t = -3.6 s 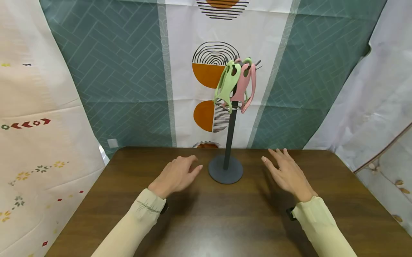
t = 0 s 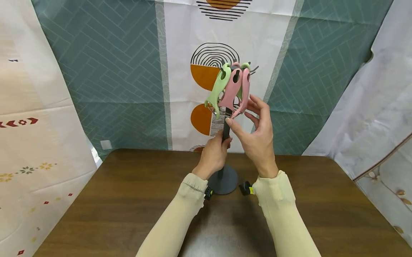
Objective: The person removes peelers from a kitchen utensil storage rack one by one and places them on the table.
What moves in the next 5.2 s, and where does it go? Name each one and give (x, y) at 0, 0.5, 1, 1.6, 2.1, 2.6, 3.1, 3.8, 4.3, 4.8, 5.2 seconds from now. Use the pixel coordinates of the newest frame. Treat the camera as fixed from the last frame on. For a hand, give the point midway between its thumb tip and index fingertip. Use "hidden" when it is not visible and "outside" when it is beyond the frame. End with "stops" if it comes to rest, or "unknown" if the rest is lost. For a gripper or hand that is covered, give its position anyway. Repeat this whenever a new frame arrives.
pink peeler: (245, 95) (245, 94) (248, 95) (249, 93) (252, 91) (254, 91) (256, 94) (259, 100) (260, 106) (261, 114) (263, 118)
right hand: (239, 108) (238, 107) (240, 108) (240, 106) (242, 104) (244, 104) (245, 108) (250, 114) (251, 119) (252, 126) (253, 130)

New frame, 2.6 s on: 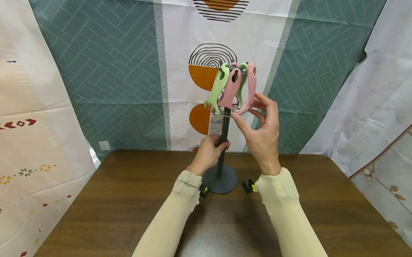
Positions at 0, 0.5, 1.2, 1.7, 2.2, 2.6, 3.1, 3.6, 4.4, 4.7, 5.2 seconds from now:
pink peeler: (252, 91) (253, 94) (257, 100) (258, 105) (259, 113) (260, 117) (260, 122) (262, 127) (263, 130) (264, 130) (266, 133)
right hand: (242, 104) (243, 108) (247, 113) (249, 118) (250, 125) (251, 129) (252, 133) (253, 137) (255, 141) (256, 142) (259, 144)

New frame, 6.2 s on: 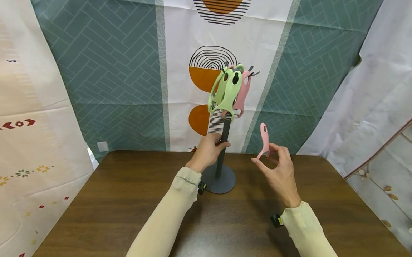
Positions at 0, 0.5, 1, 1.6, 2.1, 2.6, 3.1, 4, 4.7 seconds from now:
pink peeler: (265, 142) (263, 146) (263, 148) (261, 148) (261, 151) (261, 155) (260, 159) (259, 168) (258, 172)
right hand: (259, 153) (257, 158) (257, 159) (255, 160) (255, 162) (255, 166) (255, 169) (254, 176) (254, 181)

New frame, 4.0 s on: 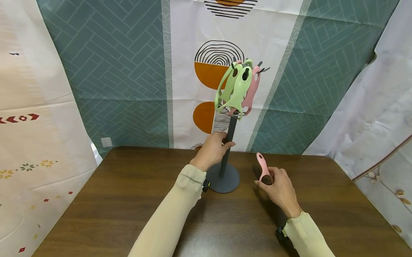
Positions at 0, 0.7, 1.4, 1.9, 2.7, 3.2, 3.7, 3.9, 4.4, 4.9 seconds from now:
pink peeler: (265, 168) (263, 172) (261, 176) stops
right hand: (260, 176) (260, 181) (257, 187) (257, 188) (257, 188) (259, 181) (262, 169) (261, 166) (259, 159) (257, 154)

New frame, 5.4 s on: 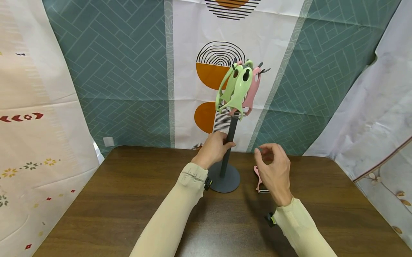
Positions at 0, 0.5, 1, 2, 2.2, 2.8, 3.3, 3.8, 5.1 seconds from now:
right hand: (257, 149) (256, 144) (256, 138) (254, 123) (253, 120) (250, 109) (248, 102) (244, 98) (251, 97)

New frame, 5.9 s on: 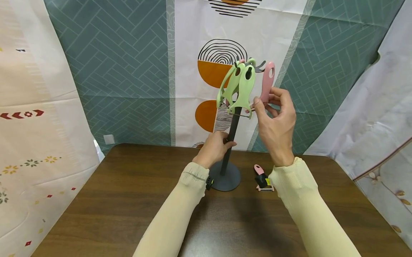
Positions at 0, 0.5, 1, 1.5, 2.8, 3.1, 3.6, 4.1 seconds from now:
pink peeler: (267, 87) (269, 93) (272, 98) (276, 105) (278, 121) (279, 123) (280, 127) (281, 131)
right hand: (260, 94) (262, 99) (265, 104) (269, 110) (273, 125) (273, 127) (275, 131) (276, 134)

